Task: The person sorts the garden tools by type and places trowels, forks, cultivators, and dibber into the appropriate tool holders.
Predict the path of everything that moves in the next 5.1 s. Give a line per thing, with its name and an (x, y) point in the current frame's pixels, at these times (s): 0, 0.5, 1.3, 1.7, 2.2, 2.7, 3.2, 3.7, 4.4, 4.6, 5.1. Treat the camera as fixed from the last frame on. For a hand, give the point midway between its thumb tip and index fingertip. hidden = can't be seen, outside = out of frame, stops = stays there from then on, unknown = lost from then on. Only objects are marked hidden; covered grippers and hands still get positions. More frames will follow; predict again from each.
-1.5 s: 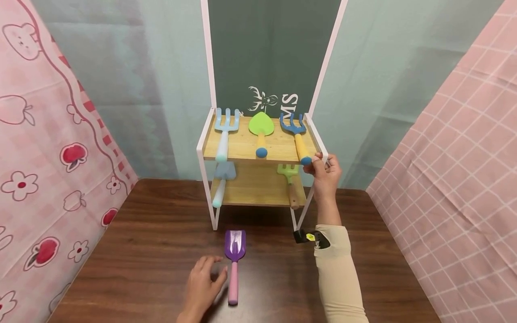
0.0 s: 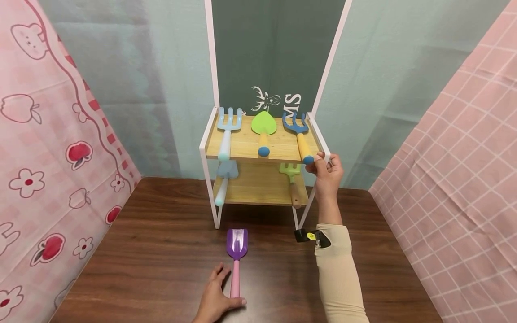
purple trowel with pink handle: (237, 260) (236, 258) (233, 254) (233, 254) (233, 249) (239, 247) (241, 239) (245, 223) (247, 204) (246, 197) (250, 190)
left hand: (241, 288) (239, 289) (230, 276) (223, 277) (225, 274) (228, 275) (227, 271) (233, 253) (241, 228) (243, 222) (248, 211)

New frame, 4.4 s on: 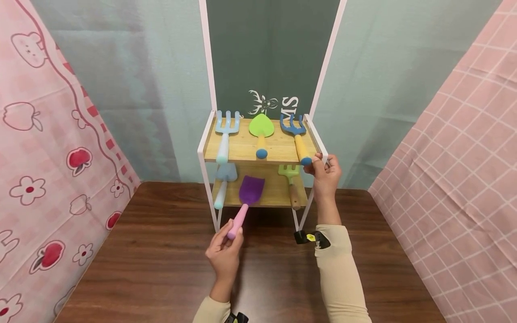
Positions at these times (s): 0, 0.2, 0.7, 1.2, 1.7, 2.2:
purple trowel with pink handle: (246, 205) (245, 199) (249, 192) (251, 187) (256, 184) (258, 183)
left hand: (240, 230) (242, 224) (247, 213) (249, 205) (258, 202) (264, 201)

